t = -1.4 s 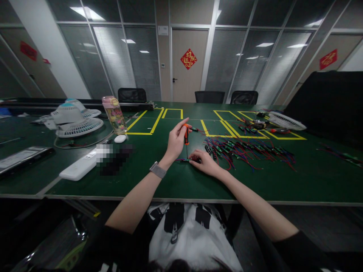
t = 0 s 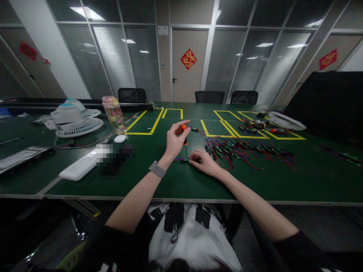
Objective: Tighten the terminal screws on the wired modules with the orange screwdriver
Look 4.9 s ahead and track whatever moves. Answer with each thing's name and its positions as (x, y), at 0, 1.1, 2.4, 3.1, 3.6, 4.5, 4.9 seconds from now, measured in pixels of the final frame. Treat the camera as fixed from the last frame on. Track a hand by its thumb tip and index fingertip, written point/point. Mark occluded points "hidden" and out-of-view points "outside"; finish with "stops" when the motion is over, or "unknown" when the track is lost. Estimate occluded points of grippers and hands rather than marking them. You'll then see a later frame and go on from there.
left hand: (190, 128)/(189, 121) (183, 125)/(188, 119) (189, 128)/(191, 123) stops

